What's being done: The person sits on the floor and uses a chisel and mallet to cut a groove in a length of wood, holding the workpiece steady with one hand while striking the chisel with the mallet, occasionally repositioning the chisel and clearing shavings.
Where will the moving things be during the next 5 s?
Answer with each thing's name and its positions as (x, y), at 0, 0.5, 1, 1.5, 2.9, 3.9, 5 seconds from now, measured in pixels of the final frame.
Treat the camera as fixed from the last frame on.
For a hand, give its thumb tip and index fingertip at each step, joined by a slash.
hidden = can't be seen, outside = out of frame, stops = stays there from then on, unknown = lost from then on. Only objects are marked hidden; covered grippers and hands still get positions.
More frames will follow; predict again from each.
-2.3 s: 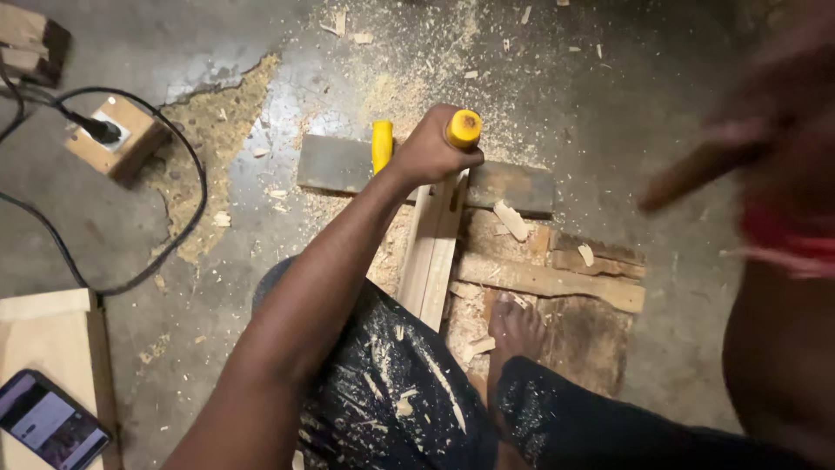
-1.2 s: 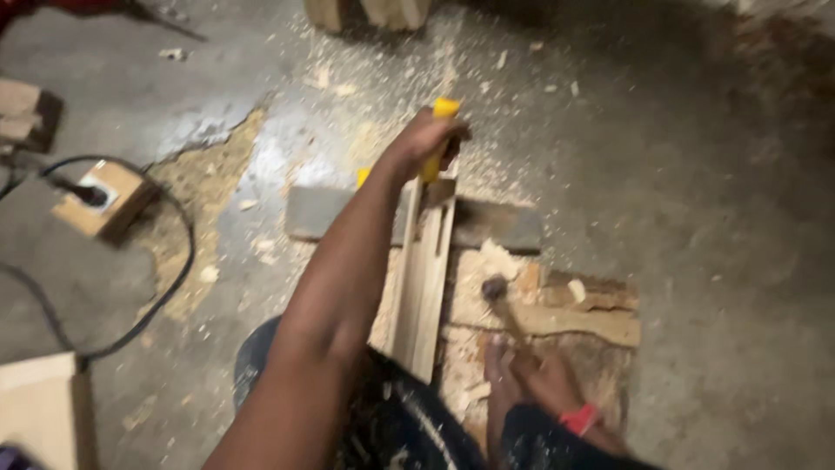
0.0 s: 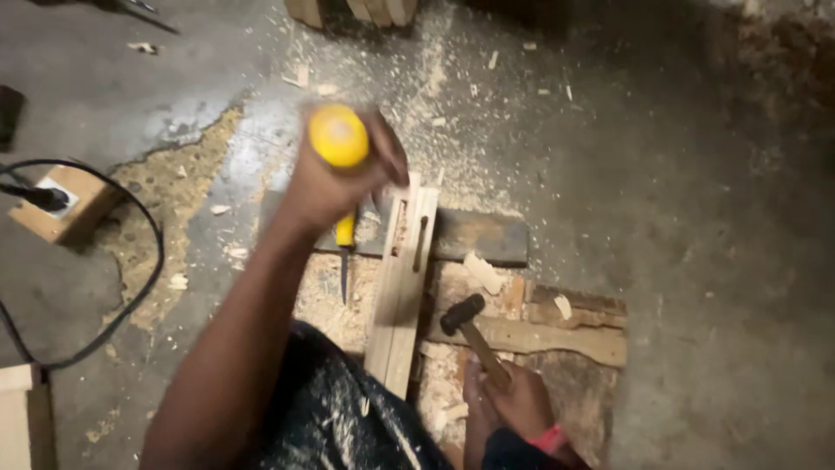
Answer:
wide chisel with worn orange-yellow handle: (342, 157) (427, 207) (423, 209) (420, 221) (397, 242) (392, 239) (428, 386)
hammer with wooden handle: (483, 350) (491, 344) (490, 343) (498, 340) (620, 268) (714, 260) (484, 331)
left hand: (412, 170)/(397, 158) (470, 206)/(461, 192) (467, 204)/(454, 190) (463, 219)/(451, 191) (438, 237)/(425, 225) (432, 235)/(420, 225) (447, 391)/(436, 363)
right hand: (483, 379)/(491, 370) (487, 368)/(495, 364) (486, 369)/(493, 364) (497, 367)/(497, 367) (622, 221)/(621, 213) (596, 233)/(600, 255) (479, 369)/(489, 379)

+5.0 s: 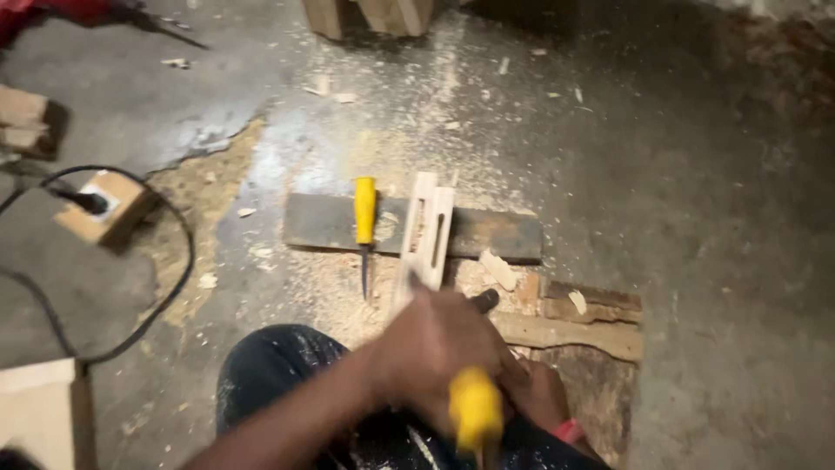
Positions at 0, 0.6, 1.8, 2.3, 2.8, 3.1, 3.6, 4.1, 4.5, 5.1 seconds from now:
wide chisel with worn orange-yellow handle: (457, 372) (251, 250) (274, 278) stops
narrow chisel with bright yellow handle: (365, 232) (365, 232) (406, 156) (413, 153) (443, 153) (443, 152) (434, 152) (440, 136) (436, 133) (413, 143)
hammer with wooden handle: (502, 333) (503, 341) (501, 349) (502, 349) (539, 296) (596, 169) (531, 148) (578, 238) (590, 184) (598, 221)
left hand: (471, 385)/(460, 357) (282, 238)/(253, 237) (443, 145)/(427, 155) (450, 137)/(433, 147) (479, 145)/(463, 146) (474, 155)/(470, 151) (461, 163)/(454, 157) (465, 121)/(452, 122) (466, 102)/(456, 111) (445, 137)/(437, 145)
right hand: (498, 370)/(508, 381) (501, 366)/(510, 365) (499, 374)/(505, 370) (500, 373)/(506, 372) (545, 318)/(539, 287) (540, 209)/(536, 205) (541, 157)/(532, 158) (554, 255)/(567, 271) (557, 206)/(571, 224) (572, 243)/(589, 260)

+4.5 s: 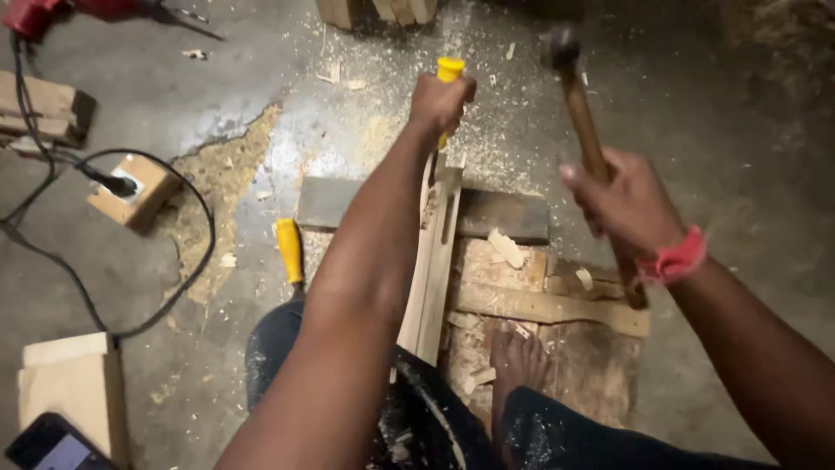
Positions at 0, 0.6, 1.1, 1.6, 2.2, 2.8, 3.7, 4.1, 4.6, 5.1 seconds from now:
narrow chisel with bright yellow handle: (445, 115) (422, 129) (432, 128) (450, 123) (446, 129) (447, 132) (443, 143) (443, 145) (442, 148) (443, 136)
hammer with wooden handle: (594, 157) (602, 193) (638, 238) (663, 70) (504, 97) (603, 60) (576, 52) (574, 59) (507, 134) (573, 312)
left hand: (473, 85)/(464, 94) (453, 121)/(445, 129) (462, 105)/(450, 112) (485, 110)/(471, 121) (473, 121)/(467, 121) (480, 102)/(472, 112) (469, 114)/(465, 125) (471, 124)/(461, 127) (472, 122)/(468, 126) (473, 107)/(462, 121)
right hand: (562, 178)/(575, 196) (577, 214)/(593, 231) (605, 252)/(610, 261) (605, 19)/(613, 11) (510, 100)/(509, 94) (567, 61)/(574, 55) (569, 5)/outside (555, 22)/(566, 17) (504, 128)/(506, 126) (554, 294)/(552, 296)

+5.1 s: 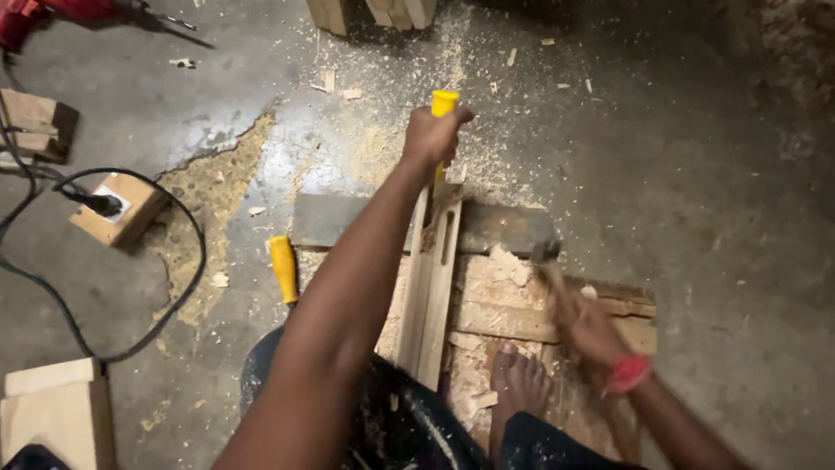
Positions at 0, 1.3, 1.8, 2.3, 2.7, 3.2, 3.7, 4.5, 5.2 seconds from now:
narrow chisel with bright yellow handle: (441, 146) (341, 176) (411, 178) (441, 135) (452, 150) (438, 149) (438, 158) (443, 132) (437, 152)
hammer with wooden handle: (577, 326) hidden (548, 328) (559, 318) (622, 81) (604, 116) (508, 113) (577, 74) (547, 38)
small pale wood chip: hidden (425, 228) (678, 50) stops
left hand: (473, 117)/(461, 131) (367, 148)/(354, 149) (438, 156)/(429, 159) (474, 112)/(464, 126) (483, 140)/(470, 146) (471, 137)/(461, 144) (471, 147)/(459, 149) (471, 97)/(466, 110) (460, 132)/(454, 142)
right hand: (556, 308)/(555, 310) (418, 233)/(416, 222) (511, 313)/(533, 291) (541, 309)/(537, 294) outside (570, 93)/(581, 91) (514, 127)/(509, 105) (499, 117)/(498, 109) (529, 60)/(520, 57)

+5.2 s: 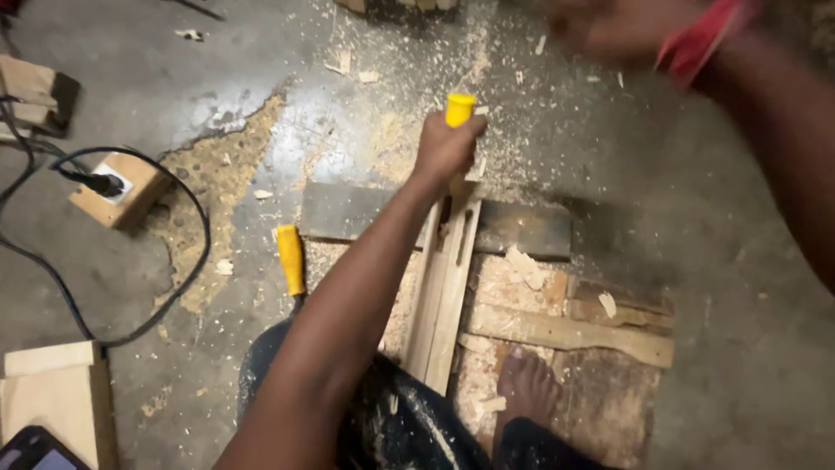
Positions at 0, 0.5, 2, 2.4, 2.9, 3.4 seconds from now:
narrow chisel with bright yellow handle: (455, 144) (461, 146) (459, 227) (457, 221) (456, 260) (430, 171)
hammer with wooden handle: (587, 26) (636, 77) (780, 277) (659, 201) (549, 330) (547, 350)
left hand: (482, 123)/(475, 134) (488, 127)/(479, 141) (482, 243)/(473, 237) (488, 242)/(474, 228) (476, 268)/(481, 230) (468, 177)/(456, 181)
right hand: (566, 50)/(555, 45) (549, 110)/(543, 103) (622, 279)/(616, 250) (607, 218)/(605, 198) (537, 342)/(531, 318) (536, 361)/(539, 349)

